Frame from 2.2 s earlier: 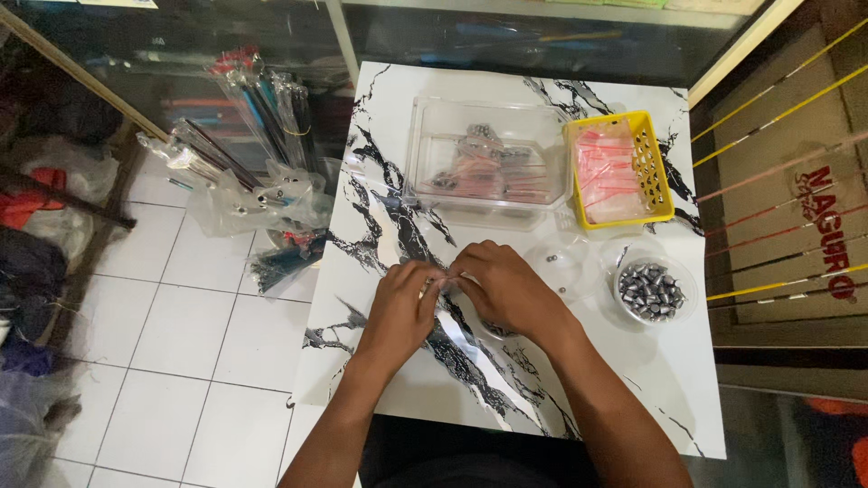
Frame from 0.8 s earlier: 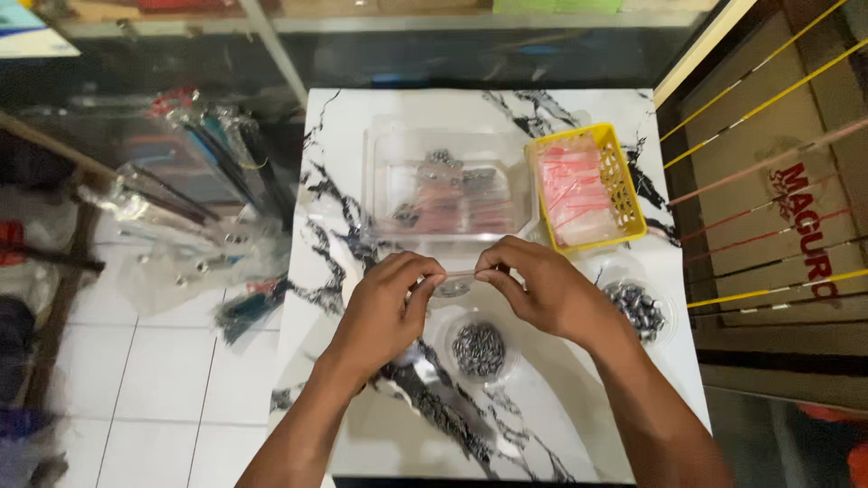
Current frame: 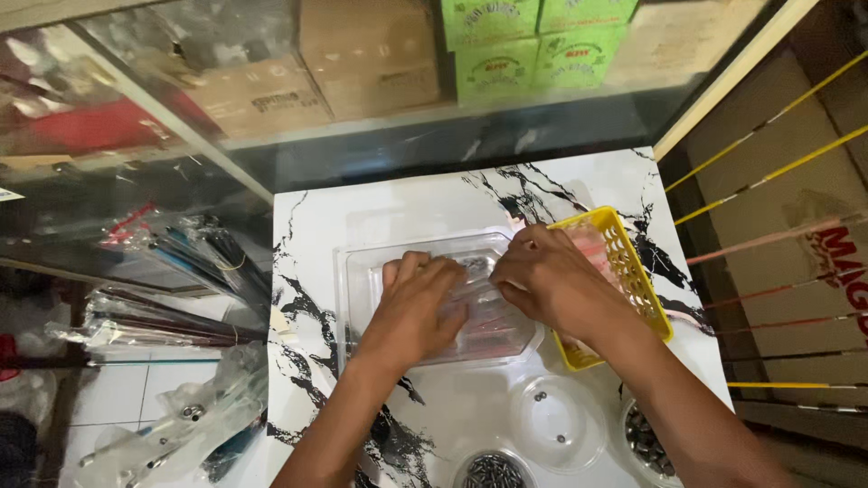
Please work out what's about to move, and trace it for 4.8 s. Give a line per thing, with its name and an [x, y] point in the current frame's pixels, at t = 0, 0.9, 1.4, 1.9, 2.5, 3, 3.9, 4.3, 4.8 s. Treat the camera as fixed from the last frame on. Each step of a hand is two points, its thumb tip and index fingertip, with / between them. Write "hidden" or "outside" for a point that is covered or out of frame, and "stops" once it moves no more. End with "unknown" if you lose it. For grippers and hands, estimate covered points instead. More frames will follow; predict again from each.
small clear zip bag with red seal: hidden hidden hidden hidden [599, 328] [596, 476] outside outside outside
left hand: [464, 305]/[465, 285] [523, 346]/[505, 322] [521, 339]/[511, 324] [519, 337]/[509, 323] [518, 344]/[516, 328] [569, 479]/[573, 470] outside outside outside
right hand: [500, 292]/[498, 286] [600, 309]/[592, 283] [576, 303]/[570, 280] [602, 288]/[587, 281] [604, 330]/[601, 322] outside/[609, 480] outside outside outside

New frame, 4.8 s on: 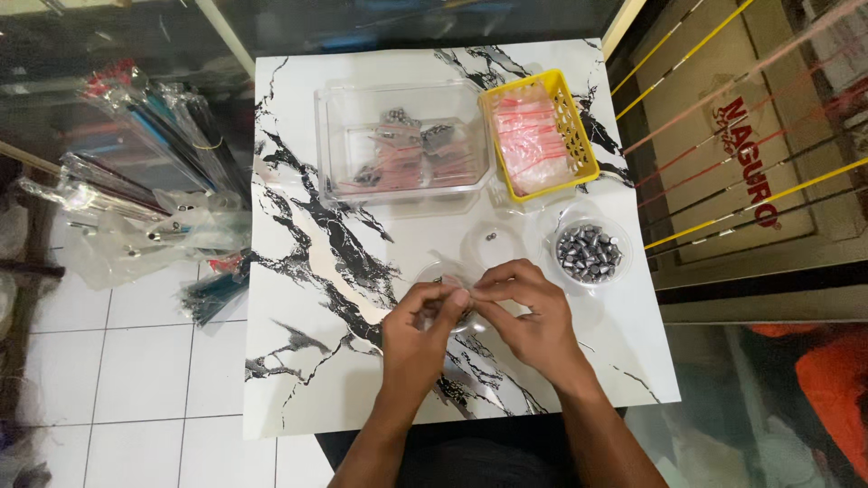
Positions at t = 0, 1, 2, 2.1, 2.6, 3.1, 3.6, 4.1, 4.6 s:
small clear zip bag with red seal: [467, 296] [411, 309] [394, 297] [394, 299] [389, 303] [384, 312] [368, 318] [378, 314] [382, 308]
left hand: [465, 298]/[461, 297] [407, 314]/[405, 314] [394, 305]/[386, 294] [393, 307]/[389, 299] [386, 308]/[380, 301] [384, 311]/[377, 308] [372, 318]/[368, 316] [376, 316]/[370, 316] [378, 312]/[374, 314]
right hand: [471, 303]/[471, 294] [425, 304]/[415, 308] [449, 301]/[434, 291] [448, 301]/[433, 296] [445, 290]/[429, 288] [396, 321]/[382, 314] [379, 327]/[362, 324] [438, 294]/[421, 279] [440, 298]/[429, 293]

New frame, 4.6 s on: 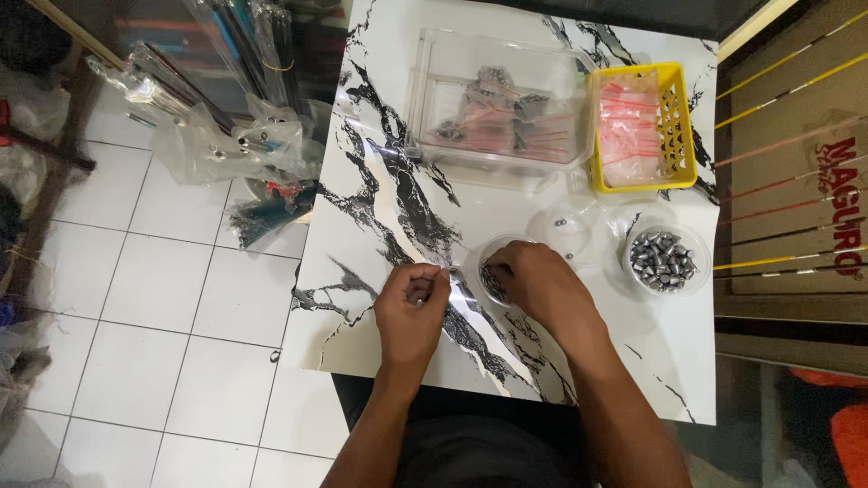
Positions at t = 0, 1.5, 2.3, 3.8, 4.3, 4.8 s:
right hand: [499, 273]/[487, 266] [495, 277]/[486, 272] [484, 273]/[470, 262] [490, 277]/[486, 270] [493, 277]/[487, 264] [472, 278]/[462, 271]

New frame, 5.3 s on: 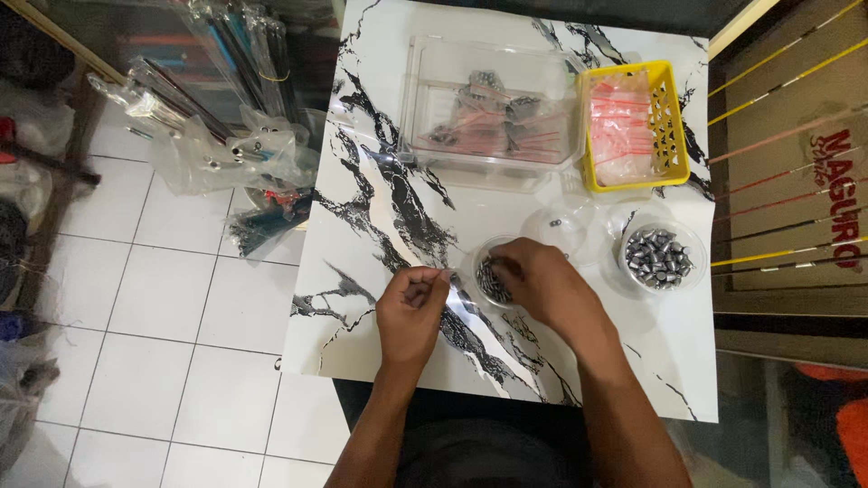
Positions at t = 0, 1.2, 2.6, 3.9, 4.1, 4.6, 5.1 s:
right hand: [498, 270]/[488, 255] [487, 280]/[481, 266] [486, 278]/[475, 269] [493, 275]/[483, 265] [488, 278]/[477, 268] [471, 277]/[456, 264] [484, 284]/[474, 272]

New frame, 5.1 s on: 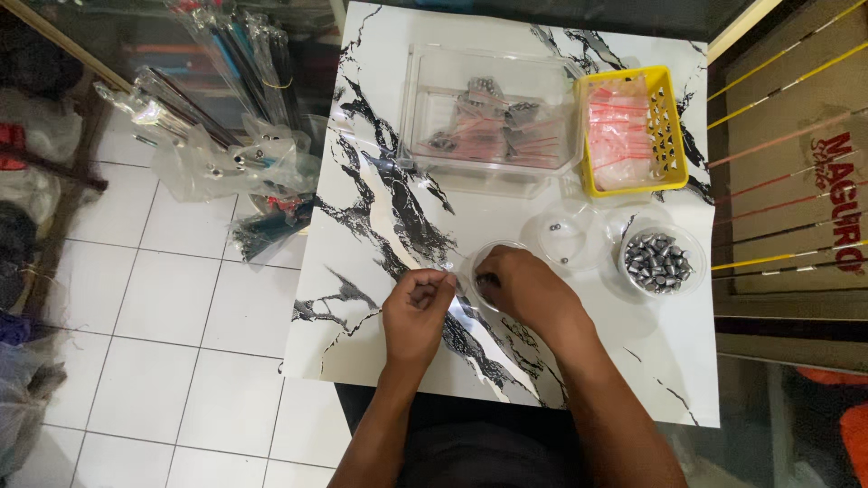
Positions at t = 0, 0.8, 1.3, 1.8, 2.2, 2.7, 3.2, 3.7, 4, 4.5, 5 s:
right hand: [482, 289]/[473, 277] [494, 278]/[482, 269] [478, 282]/[465, 270] [462, 281]/[449, 268] [493, 277]/[483, 263] [484, 287]/[479, 278] [490, 282]/[483, 271] [482, 286]/[475, 278] [486, 283]/[477, 275] [466, 289]/[456, 275] [474, 275]/[463, 259]

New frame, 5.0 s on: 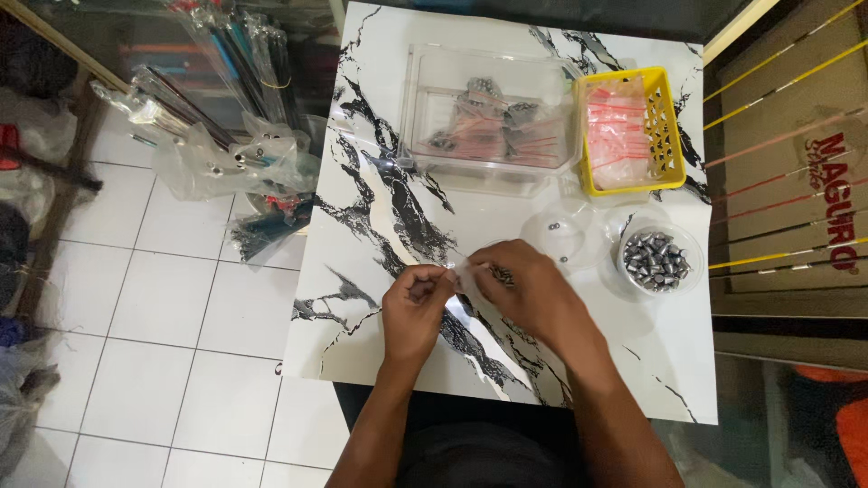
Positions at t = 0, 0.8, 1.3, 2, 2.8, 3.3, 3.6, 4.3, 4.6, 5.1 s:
left hand: [451, 276]/[445, 274] [453, 282]/[443, 276] [446, 279]/[440, 273] [448, 277]/[442, 272] [452, 275]/[446, 274] [452, 277]/[446, 273] [449, 274]/[444, 271] [447, 281]/[440, 271] [430, 281]/[427, 270] [426, 278]/[428, 272]
right hand: [475, 274]/[464, 258] [487, 283]/[477, 274] [473, 286]/[467, 270] [476, 274]/[464, 258] [485, 284]/[481, 277] [482, 286]/[470, 270] [462, 291]/[452, 283] [468, 290]/[465, 283] [455, 285]/[450, 284] [461, 282]/[452, 278]

